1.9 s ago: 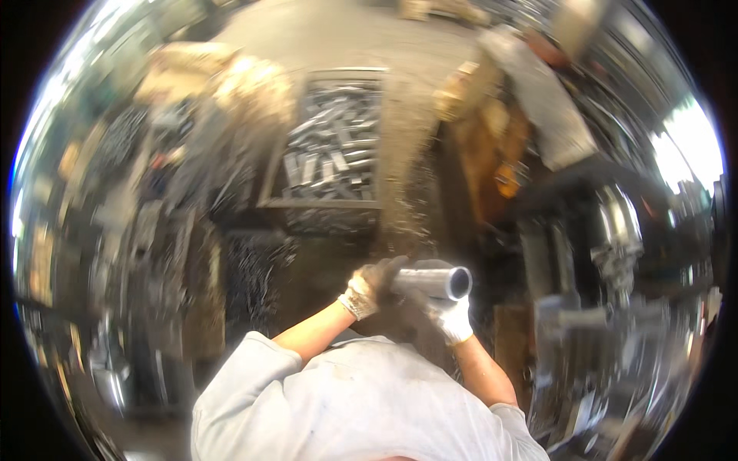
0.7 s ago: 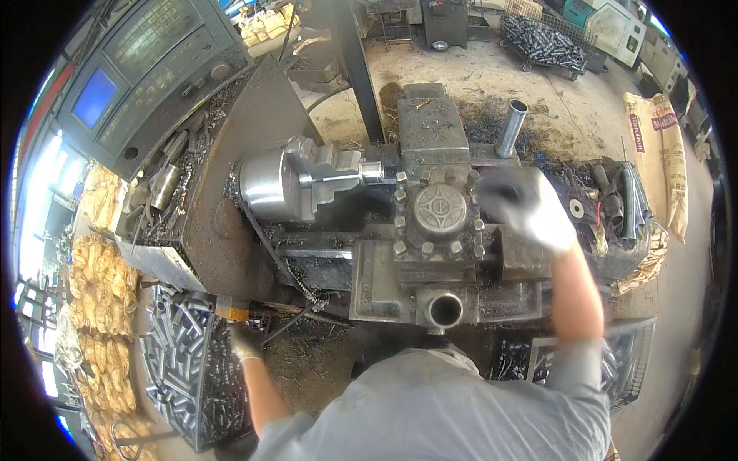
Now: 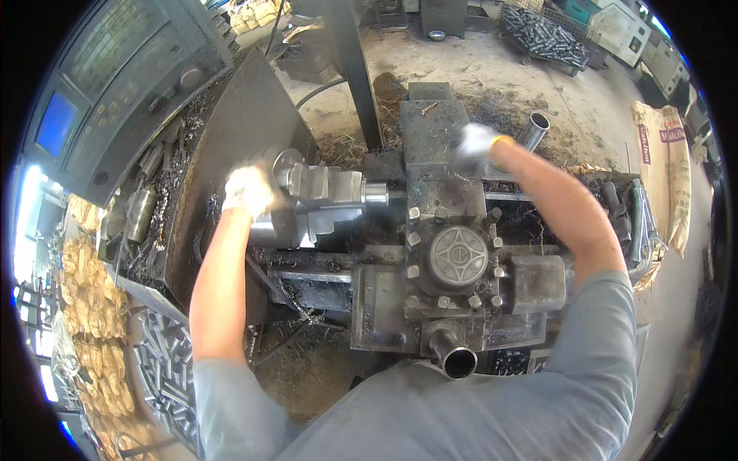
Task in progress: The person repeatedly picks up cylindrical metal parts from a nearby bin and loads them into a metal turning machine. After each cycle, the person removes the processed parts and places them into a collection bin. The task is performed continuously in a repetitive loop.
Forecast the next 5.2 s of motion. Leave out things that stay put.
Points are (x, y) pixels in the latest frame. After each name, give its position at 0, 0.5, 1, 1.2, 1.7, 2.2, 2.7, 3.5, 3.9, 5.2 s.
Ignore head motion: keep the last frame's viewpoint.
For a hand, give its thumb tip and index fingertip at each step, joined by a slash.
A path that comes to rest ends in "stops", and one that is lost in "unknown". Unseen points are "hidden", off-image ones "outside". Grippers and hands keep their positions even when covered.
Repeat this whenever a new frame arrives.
flared steel tube: (453, 355) (453, 355) (453, 355) (453, 355) (453, 355) (453, 355) (366, 367) (317, 231) (386, 181) (371, 192)
flared steel tube: (375, 192) (377, 197) (419, 170) (387, 236) (384, 324) (590, 389) hidden hidden hidden hidden
steel half sleeve: hidden hidden hidden (422, 215) (369, 332) (341, 334) (359, 351) (362, 219) hidden hidden
steel half sleeve: hidden hidden hidden hidden (394, 302) (384, 289) (384, 289) hidden hidden hidden
left hand: (290, 199)/(278, 144) (276, 184)/(263, 148) (288, 169)/(271, 142) (326, 234)/(299, 185) (369, 310)/(385, 307) (342, 301)/(372, 306) (353, 319)/(376, 324) (385, 285)/(378, 266) (299, 331)/(298, 330) (200, 123)/(169, 95)
right hand: (458, 158)/(466, 152) (400, 216)/(399, 194) (470, 170)/(468, 149) (430, 286)/(454, 228) (383, 362)/(393, 352) (586, 388)/(592, 387) (389, 347)/(385, 319) (376, 248)/(365, 193) (412, 207)/(415, 179) (406, 344)/(399, 327)

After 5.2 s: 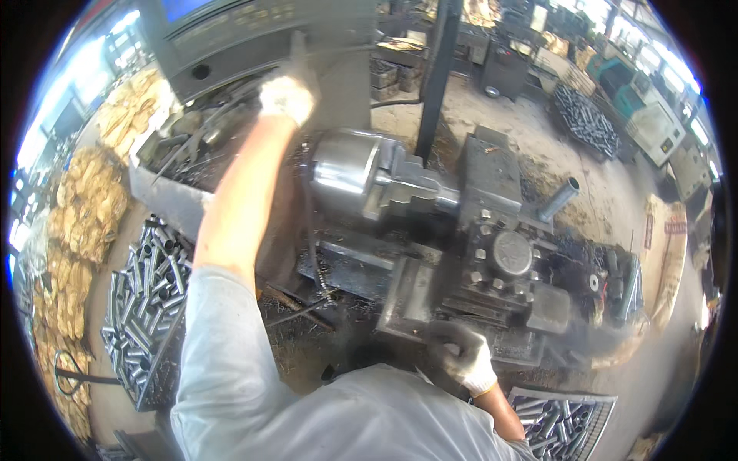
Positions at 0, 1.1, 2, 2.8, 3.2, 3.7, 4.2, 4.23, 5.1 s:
left hand: (309, 74)/(292, 35) outside outside unknown
right hand: (434, 345)/(432, 327) outside/(267, 457) unknown

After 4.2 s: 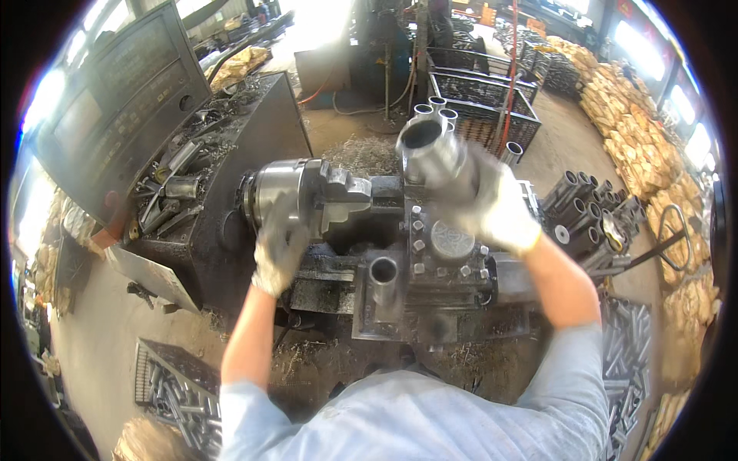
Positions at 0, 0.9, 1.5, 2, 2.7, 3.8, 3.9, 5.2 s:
flared steel tube: (384, 282) (384, 282) (335, 290) (363, 295) (399, 201) (386, 201) stops
flared steel tube: (436, 157) (434, 335) (445, 328) (445, 328) (445, 328) (445, 328) (445, 328) (373, 390)
steel half sleeve: (447, 168) (341, 337) (314, 306) (368, 308) hidden hidden hidden hidden
left hand: (305, 232)/(296, 197) (342, 317)/(347, 308) (301, 272)/(322, 269) (309, 296)/(358, 280) (269, 343)/(273, 341) (185, 305)/(172, 299) (177, 286)/(162, 276) outside
right hand: (437, 213)/(447, 168) (420, 336)/(426, 321) (369, 347)/(376, 328) (345, 329)/(362, 308) (427, 215)/(423, 198) (501, 232)/(502, 210) (508, 246)/(510, 223) (370, 401)/(351, 382)

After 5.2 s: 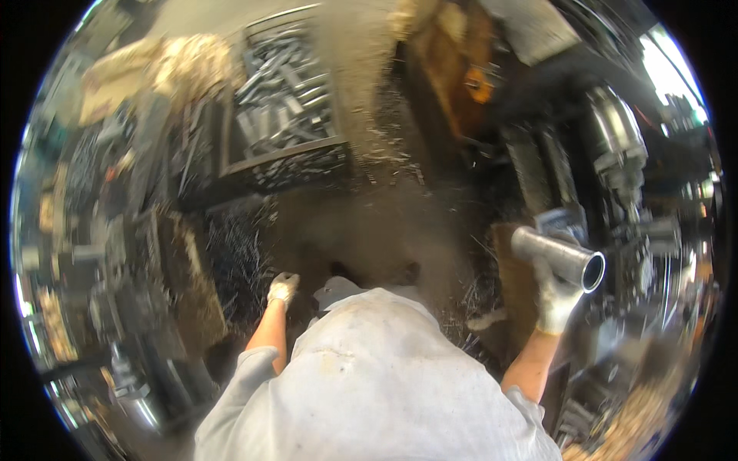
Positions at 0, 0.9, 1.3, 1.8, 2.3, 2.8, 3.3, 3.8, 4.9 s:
flared steel tube: hidden (117, 350) (117, 350) (117, 350) (117, 350) (119, 350) (100, 320) (124, 389) hidden
flared steel tube: (559, 258) (136, 300) (113, 319) (113, 319) (113, 319) (113, 319) (113, 319) (113, 319) (140, 296)
steel half sleeve: hidden hidden hidden hidden hidden hidden (107, 313) (137, 369) (175, 350)
left hand: (296, 277)/(295, 280) (297, 439)/(309, 440) (285, 448)/(289, 445) (254, 390)/(254, 388) (260, 381)/(263, 379) (196, 393)/(193, 403) (136, 396)/(126, 410) (130, 373)/(127, 359) (162, 361)/(168, 338)
right hand: (533, 258)/(558, 233) (159, 304)/(153, 291) (86, 283)/(85, 289) (111, 330)/(117, 340) (123, 292)/(125, 287) (129, 336)/(128, 334) (110, 300)/(101, 296) (135, 366)/(142, 362) (147, 310)/(140, 298)

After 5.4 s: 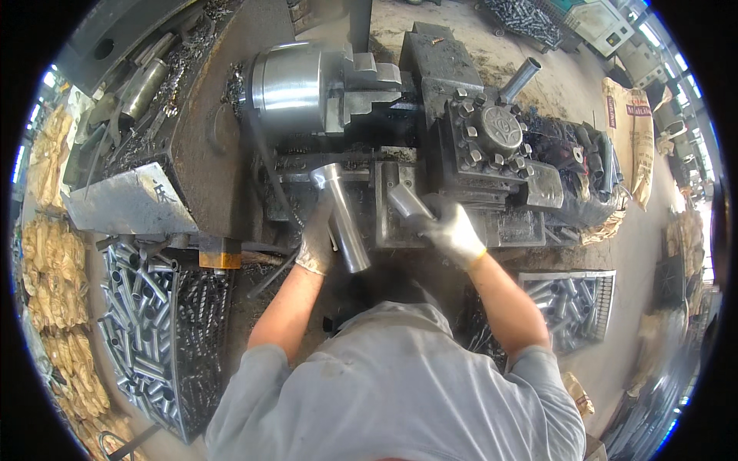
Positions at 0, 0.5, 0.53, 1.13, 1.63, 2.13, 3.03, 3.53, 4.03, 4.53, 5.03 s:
flared steel tube: (343, 219) (417, 76) (419, 65) (412, 96) (411, 89) (411, 89) hidden hidden hidden hidden hidden
flared steel tube: hidden hidden hidden hidden hidden hidden hidden hidden hidden (124, 322) (166, 417)
steel half sleeve: (331, 228) (413, 83) (405, 73) hidden hidden hidden hidden hidden hidden hidden hidden
steel half sleeve: (409, 204) (417, 64) (408, 56) hidden hidden hidden hidden hidden hidden hidden hidden
left hand: (330, 189)/(350, 192) (410, 184)/(411, 163) (404, 178)/(401, 158) (220, 289)/(232, 284) (215, 282)/(213, 279) (228, 8)/outside outside outside (302, 439)/(304, 435) (215, 404)/(221, 402) (173, 412)/(176, 404)
right hand: (410, 222)/(415, 201) (455, 115)/(448, 61) (459, 98)/(450, 53) (430, 113)/(427, 98) (446, 79)/(440, 55) (456, 240)/(448, 222) (305, 412)/(298, 404) (311, 446)/(304, 442) (180, 384)/(176, 373) (126, 321)/(125, 318) (133, 347)/(132, 339)

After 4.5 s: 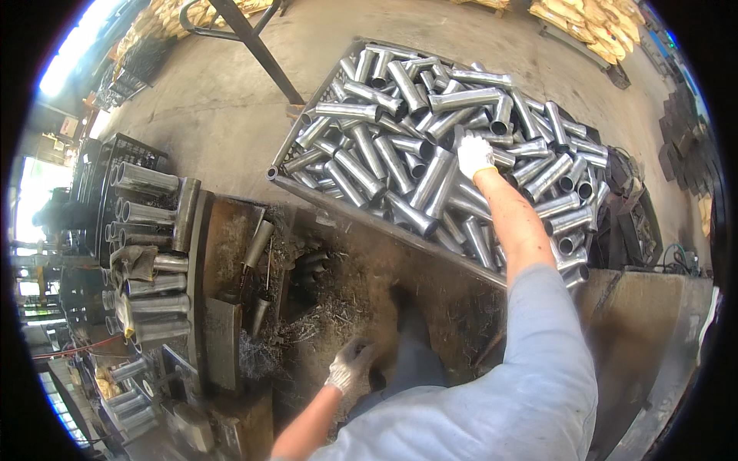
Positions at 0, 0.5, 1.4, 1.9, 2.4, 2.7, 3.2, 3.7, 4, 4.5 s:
flared steel tube: (168, 449) (168, 449) (168, 449) (168, 449) (168, 449) (168, 449) (166, 435) outside outside outside
flared steel tube: (464, 141) (334, 291) outside outside stops
flared steel tube: hidden (452, 157) (142, 443) (128, 397) (127, 413) stops
steel half sleeve: hidden hidden hidden hidden hidden hidden hidden (154, 458) outside outside
left hand: (369, 347)/(368, 344) (340, 286)/(354, 285) outside outside/(205, 460) outside outside outside outside outside outside
right hand: (462, 143)/(463, 135) (435, 169)/(440, 159) (142, 433)/(139, 428) (124, 389)/(116, 378) (169, 451)/(170, 443) (143, 438)/(134, 428) (171, 427)/(173, 421) outside/(153, 454) outside outside

